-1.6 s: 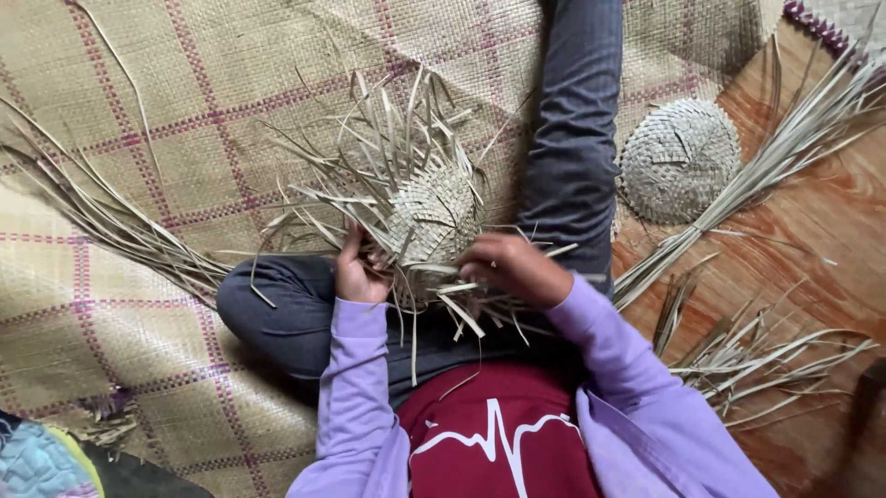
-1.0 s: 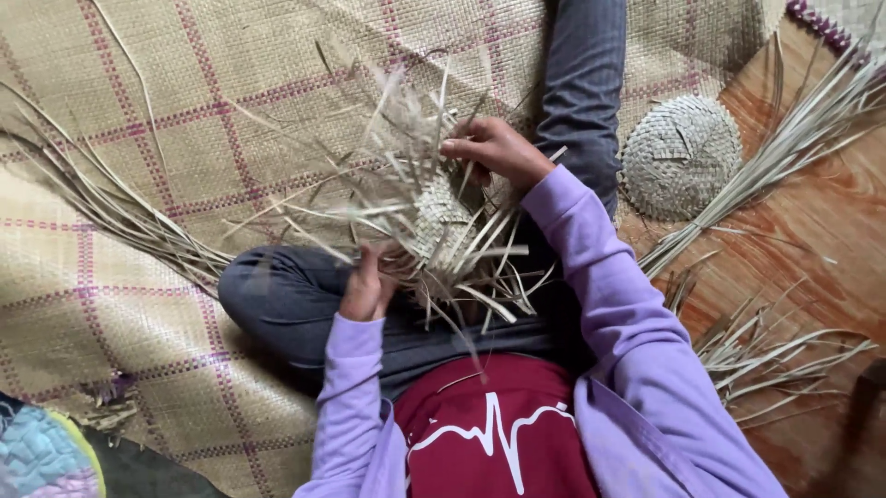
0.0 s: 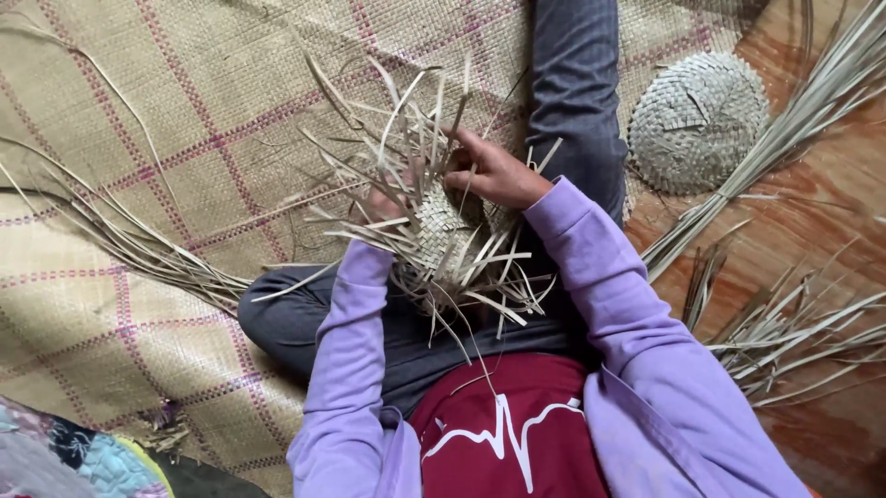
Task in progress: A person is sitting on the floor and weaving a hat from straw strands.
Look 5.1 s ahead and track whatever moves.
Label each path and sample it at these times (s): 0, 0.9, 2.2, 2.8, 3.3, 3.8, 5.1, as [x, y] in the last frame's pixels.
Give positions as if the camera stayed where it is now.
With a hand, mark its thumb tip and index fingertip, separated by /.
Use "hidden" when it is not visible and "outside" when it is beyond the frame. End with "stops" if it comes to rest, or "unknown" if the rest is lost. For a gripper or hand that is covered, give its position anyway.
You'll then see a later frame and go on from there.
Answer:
partly woven straw hat: [443, 227] [447, 238] [452, 244] [450, 241] [446, 222] [471, 247] [442, 226]
left hand: [417, 180]/[423, 156] [419, 171]/[418, 173] [425, 190]/[431, 186] [428, 186]/[429, 194] [406, 187]/[414, 164] [404, 296]/[384, 269] [413, 275]/[415, 265]
right hand: [450, 179]/[434, 128] [441, 182]/[456, 180] [456, 184]/[454, 188] [453, 173]/[444, 169] [469, 217]/[477, 181] [534, 279]/[543, 262] [508, 273]/[503, 253]

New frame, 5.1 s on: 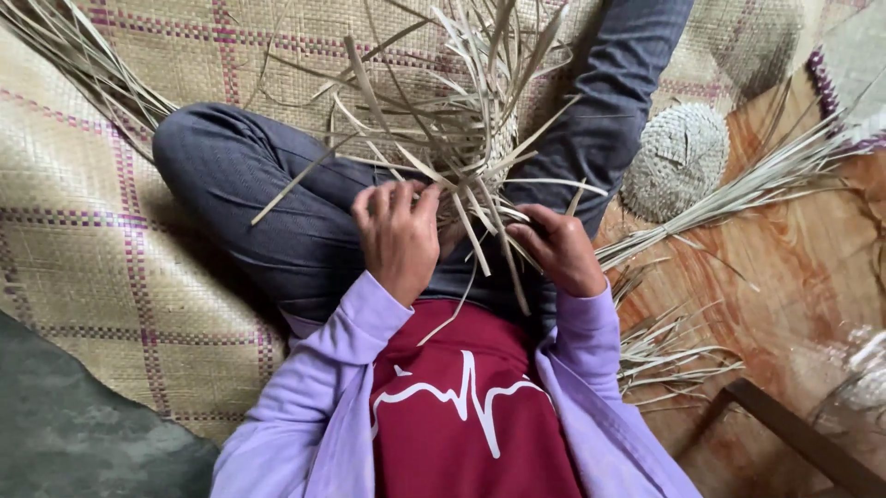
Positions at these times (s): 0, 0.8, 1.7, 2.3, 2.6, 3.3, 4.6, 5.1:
partly woven straw hat: [473, 163] [504, 175] [493, 177] stops
left hand: [433, 200]/[437, 190] [472, 201]/[468, 204] [461, 212]/[456, 211] [463, 211]/[461, 209] [460, 214]/[465, 212] [473, 217]/[476, 211] [479, 232]/[479, 215] [479, 227]/[481, 214]
right hand: [510, 234]/[509, 214] [558, 203]/[558, 192] [506, 202]/[518, 200] [512, 198]/[521, 201] [515, 198]/[523, 201] [519, 200]/[514, 177] [491, 231]/[494, 205] [491, 216]/[498, 207]

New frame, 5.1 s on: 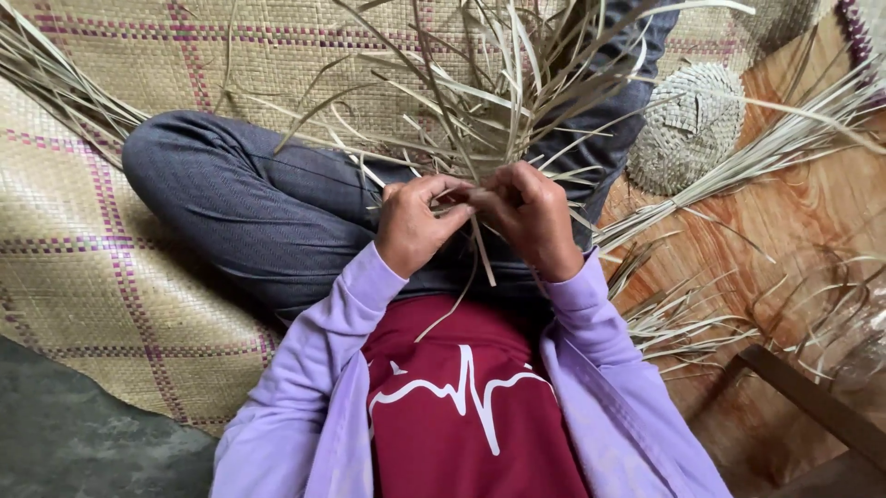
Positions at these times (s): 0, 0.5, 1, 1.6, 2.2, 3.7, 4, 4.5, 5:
partly woven straw hat: [485, 155] [476, 153] [469, 148] [472, 151] [465, 153] [478, 147] [481, 145] [480, 148] [473, 154]
left hand: [467, 209]/[469, 194] [457, 185]/[452, 189] [464, 200]/[457, 198] [449, 200]/[451, 194] [450, 201]/[452, 196] [447, 193]/[454, 185] [448, 192]/[458, 185] [455, 186]/[449, 185] [453, 186]/[447, 186]
right hand: [480, 196]/[488, 186] [478, 224]/[475, 223] [473, 203]/[477, 193] [448, 223]/[470, 211] [461, 198]/[467, 196] [463, 205]/[458, 204] [461, 176]/[458, 173] [464, 206]/[463, 203] [479, 150]/[485, 148]

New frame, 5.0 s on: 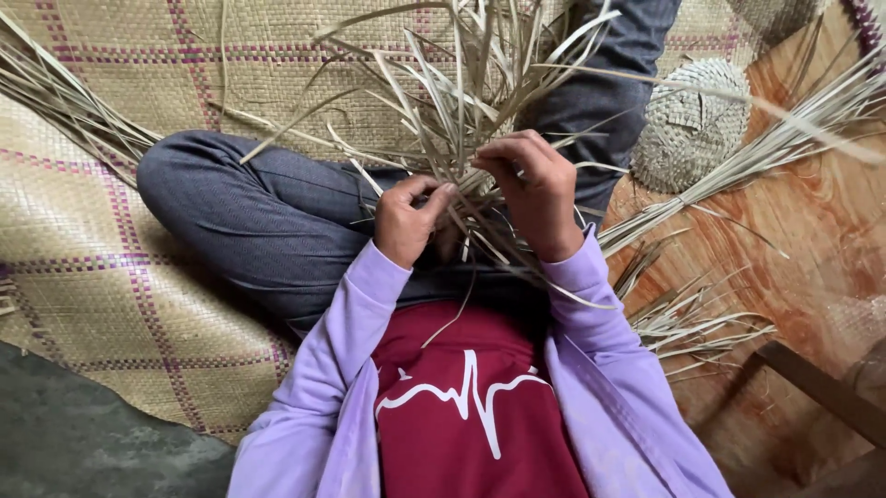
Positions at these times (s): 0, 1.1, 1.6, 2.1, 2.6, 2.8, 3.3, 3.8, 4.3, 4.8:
partly woven straw hat: [471, 159] [466, 148] [466, 147] [466, 154] [472, 156] [469, 164] [468, 170] [471, 170] [460, 179] [459, 155]
left hand: [454, 191]/[448, 192] [461, 190]/[447, 178] [456, 197]/[433, 190] [338, 240]/[290, 237] [443, 193]/[436, 189] [443, 203]/[442, 199] [440, 213]/[448, 206] [451, 213]/[452, 209] [435, 212]/[431, 212] [429, 197]/[431, 197]
right hand: [476, 156]/[481, 153] [470, 204]/[466, 202] [467, 201]/[468, 188] [452, 202]/[450, 168] [451, 204]/[453, 192] [451, 219]/[462, 213] [456, 216]/[462, 207] [463, 205]/[470, 197] [649, 151]/[640, 158] [442, 193]/[444, 198]

